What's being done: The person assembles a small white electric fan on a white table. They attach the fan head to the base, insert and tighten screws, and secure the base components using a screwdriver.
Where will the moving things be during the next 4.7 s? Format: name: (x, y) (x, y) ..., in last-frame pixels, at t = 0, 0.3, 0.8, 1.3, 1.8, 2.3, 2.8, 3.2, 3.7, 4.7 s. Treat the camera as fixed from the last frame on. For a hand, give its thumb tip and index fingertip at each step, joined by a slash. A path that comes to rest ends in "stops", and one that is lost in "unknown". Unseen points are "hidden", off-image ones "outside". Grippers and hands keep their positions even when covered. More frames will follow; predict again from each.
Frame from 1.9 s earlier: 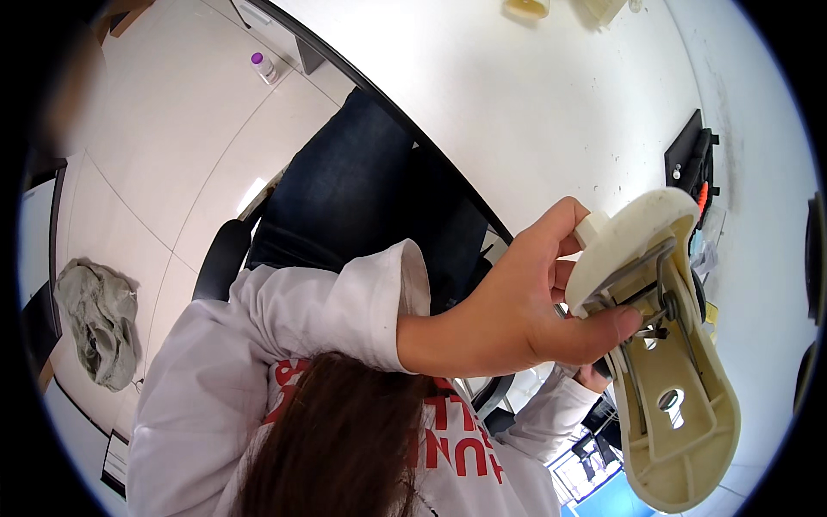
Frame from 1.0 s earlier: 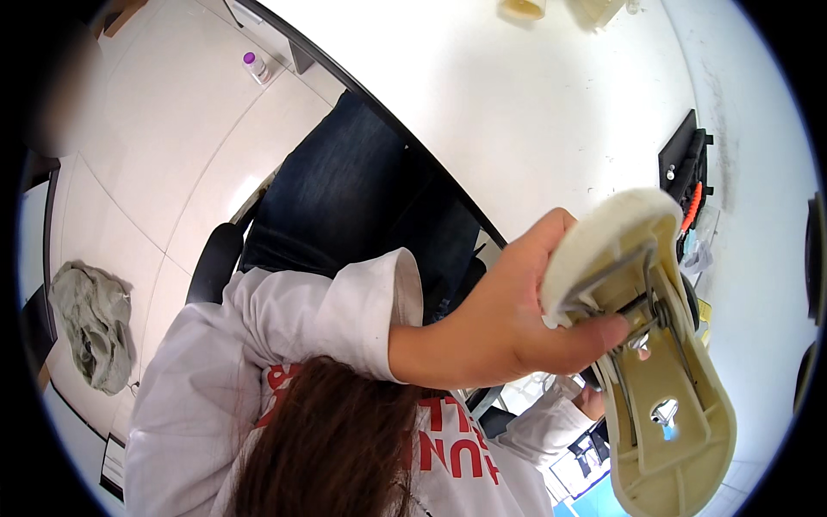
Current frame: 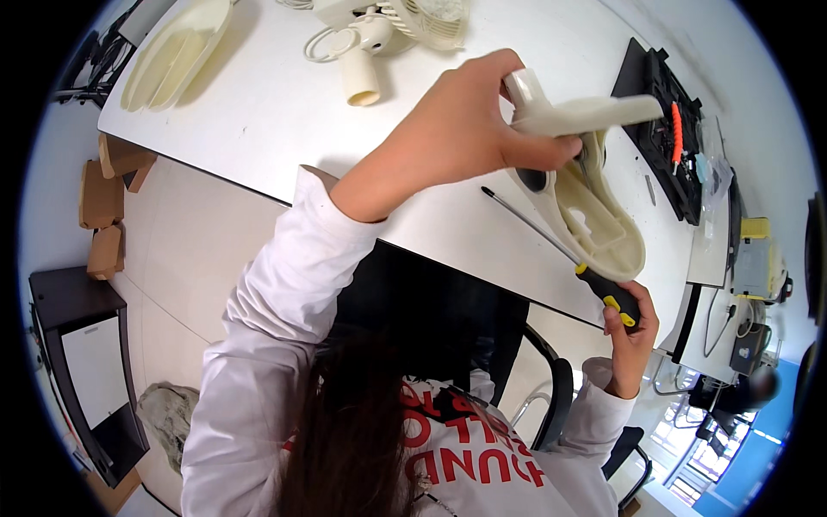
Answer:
cream plastic fan clamp base: (579, 168) (545, 67) (630, 135) (628, 148) (629, 154) (640, 174) (632, 173) (634, 174) (640, 181) (599, 133)
black and yellow screwdriver: (584, 271) (599, 284) (623, 340) (632, 321) (633, 320) (626, 317) (623, 323) (623, 325) (622, 329) (627, 336)
small metal screw: hidden (590, 225) (590, 225) (590, 225) (590, 225) (590, 225) (590, 225) (590, 225) (595, 222) (606, 216)
left hand: (553, 143)/(531, 101) (521, 47)/(519, 78) (603, 101)/(610, 158) (613, 123)/(618, 164) (605, 121)/(618, 177) (630, 146)/(632, 195) (618, 142)/(617, 185) (615, 143)/(618, 190) (626, 152)/(627, 193) (572, 109)/(611, 165)
right hand: (605, 306)/(616, 281) (615, 318)/(627, 295) (630, 373)/(644, 358) (635, 353)/(646, 342) (636, 351)/(647, 340) (629, 351)/(642, 339) (627, 356)/(640, 345) (625, 358)/(638, 345) (622, 363)/(638, 351) (624, 371)/(644, 366)

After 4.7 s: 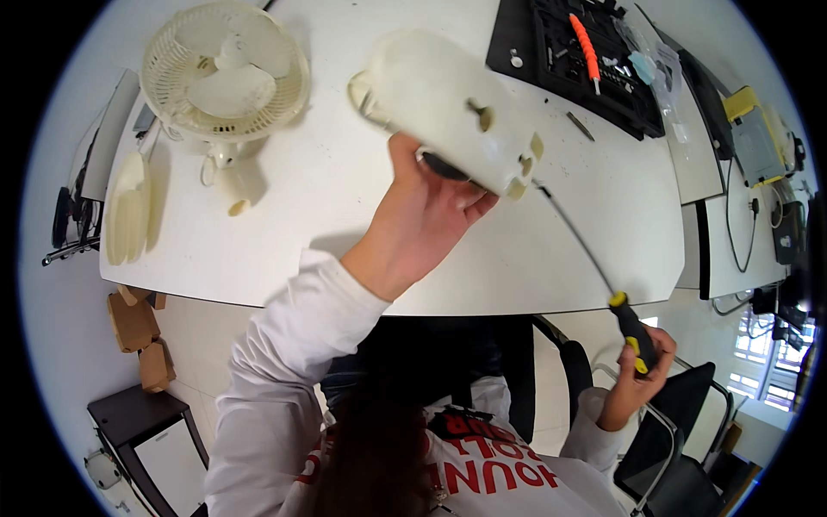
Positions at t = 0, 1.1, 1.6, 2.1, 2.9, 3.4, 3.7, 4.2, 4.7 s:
cream plastic fan clamp base: (446, 114) (300, 213) (346, 226) (335, 233) (333, 232) (340, 228) (334, 234) (369, 245) (369, 258)
black and yellow screwdriver: (619, 302) (577, 303) (575, 245) (655, 287) (650, 283) (651, 281) (651, 260) (649, 223) (636, 243)
small metal screw: (535, 184) (414, 205) hidden hidden hidden hidden hidden hidden hidden
left hand: (395, 113)/(485, 136) (263, 225)/(326, 185) (288, 234)/(336, 178) (308, 260)/(336, 190) (299, 257)/(340, 195) (307, 252)/(342, 196) (298, 257)/(336, 197) (351, 278)/(348, 197) (378, 287)/(327, 209)
right hand: (627, 345)/(651, 330) (592, 354)/(632, 308) (604, 339)/(646, 289) (649, 304)/(662, 264) (634, 299)/(655, 253) (673, 284)/(663, 247) (654, 283)/(661, 249) (663, 293)/(673, 254) (658, 302)/(661, 258)

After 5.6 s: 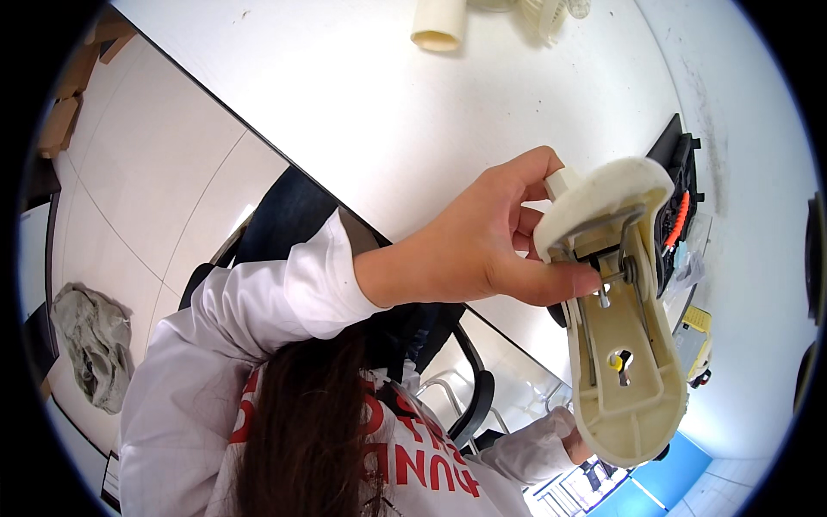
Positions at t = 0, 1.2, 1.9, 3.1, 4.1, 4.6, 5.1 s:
cream plastic fan clamp base: (614, 297) (607, 321) (602, 321) (598, 322) (586, 334) (551, 369) (590, 321)
black and yellow screwdriver: (619, 364) (611, 376) (598, 371) (581, 374) hidden hidden (590, 378)
left hand: (593, 300)/(581, 216) (581, 329)/(581, 224) (551, 331)/(569, 227) (582, 321)/(572, 228) (561, 325)/(575, 246) (545, 358)/(564, 280) (572, 301)/(558, 223)
right hand: (619, 405)/(628, 377) (629, 418)/(616, 391) (599, 393)/(610, 371) (604, 408)/(581, 389) (592, 399)/(571, 374) (590, 408)/(581, 380) (602, 423)/(605, 403)

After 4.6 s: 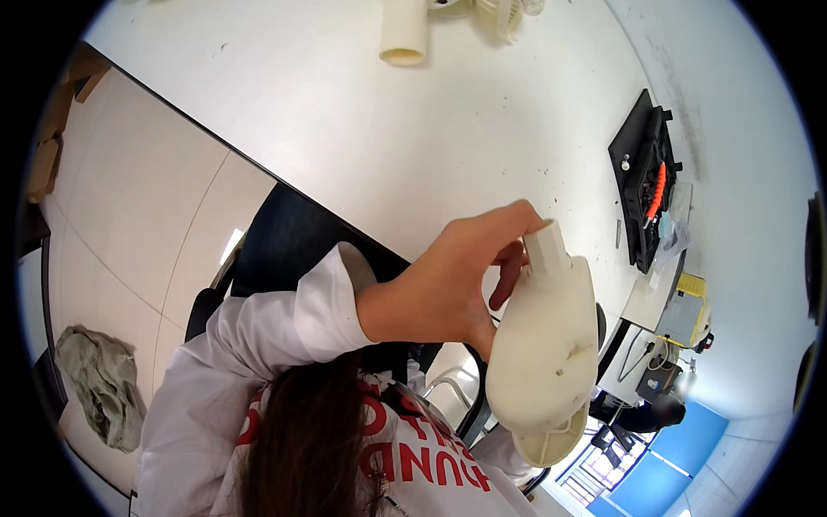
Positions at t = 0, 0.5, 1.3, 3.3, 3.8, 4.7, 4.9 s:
cream plastic fan clamp base: (545, 343) (575, 293) (559, 265) (563, 274) (558, 249) (577, 265) (576, 275)
black and yellow screwdriver: hidden (589, 352) (616, 397) (603, 395) (594, 393) (606, 391) (593, 400)
left hand: (538, 334)/(546, 259) (555, 277)/(533, 207) (547, 256)/(539, 185) (551, 256)/(536, 184) (548, 229)/(541, 181) (559, 261)/(536, 199) (560, 268)/(538, 204)
right hand: (594, 380)/(581, 356) (607, 394)/(608, 375) (626, 405)/(634, 377) (620, 401)/(614, 373) (595, 419)/(610, 384) (613, 402)/(621, 378) (621, 398)/(614, 375)

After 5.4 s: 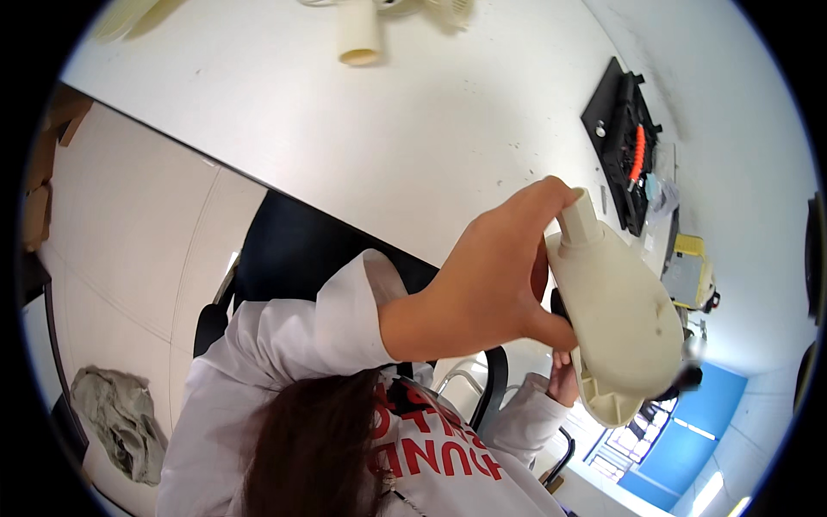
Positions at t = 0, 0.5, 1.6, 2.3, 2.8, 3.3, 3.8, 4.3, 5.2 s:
cream plastic fan clamp base: (614, 313) (583, 285) (532, 238) (618, 408) (567, 464) (561, 445) (566, 441) (559, 441) (555, 451)
black and yellow screwdriver: (592, 349) (584, 330) (599, 363) (546, 372) (514, 376) (494, 355) (481, 352) (472, 349) (461, 366)
left hand: (570, 327)/(578, 215) (552, 293)/(539, 207) (515, 211)/(508, 168) (589, 416)/(634, 336) (558, 458)/(571, 457) (557, 442)/(573, 448) (549, 474)/(592, 425) (550, 449)/(571, 436) (538, 474)/(577, 442)
right hand: (594, 354)/(596, 327) (598, 383)/(593, 343) (627, 395)/(622, 362) (596, 365)/(580, 343) (530, 355)/(522, 337) (506, 335)/(503, 321) (502, 326)/(486, 309) (504, 321)/(484, 308) (485, 323)/(457, 331)

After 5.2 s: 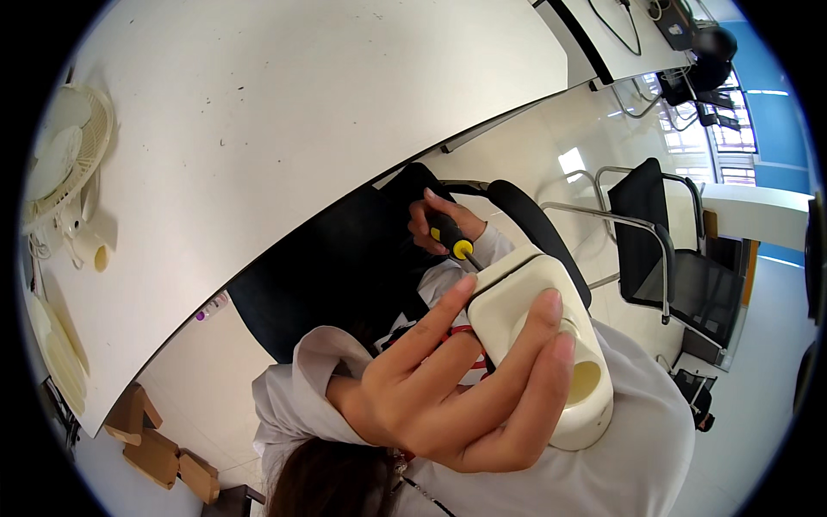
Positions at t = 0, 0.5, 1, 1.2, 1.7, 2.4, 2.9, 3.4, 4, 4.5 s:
cream plastic fan clamp base: (545, 344) (540, 339) (537, 339) (535, 339) (529, 339) (530, 334) (525, 329) (236, 247) (150, 299) (149, 306)
black and yellow screwdriver: (461, 248) (469, 236) (461, 241) (458, 245) (454, 247) (463, 244) (464, 236) (467, 176) (232, 245) (276, 183)
left hand: (565, 374)/(549, 330) (552, 338)/(543, 323) (551, 340)/(534, 323) (553, 366)/(534, 320) (544, 340)/(529, 324) (552, 369)/(530, 303) (545, 364)/(512, 291) (189, 233)/(127, 200) (136, 321)/(141, 262) (138, 327)/(138, 270)
right hand: (437, 190)/(421, 224) (462, 187)/(435, 205) (457, 188)/(426, 214) (446, 187)/(413, 210) (449, 193)/(413, 210) (468, 190)/(429, 203) (468, 192)/(432, 199) (471, 189)/(443, 164) (401, 318)/(407, 180) (425, 193)/(392, 97)

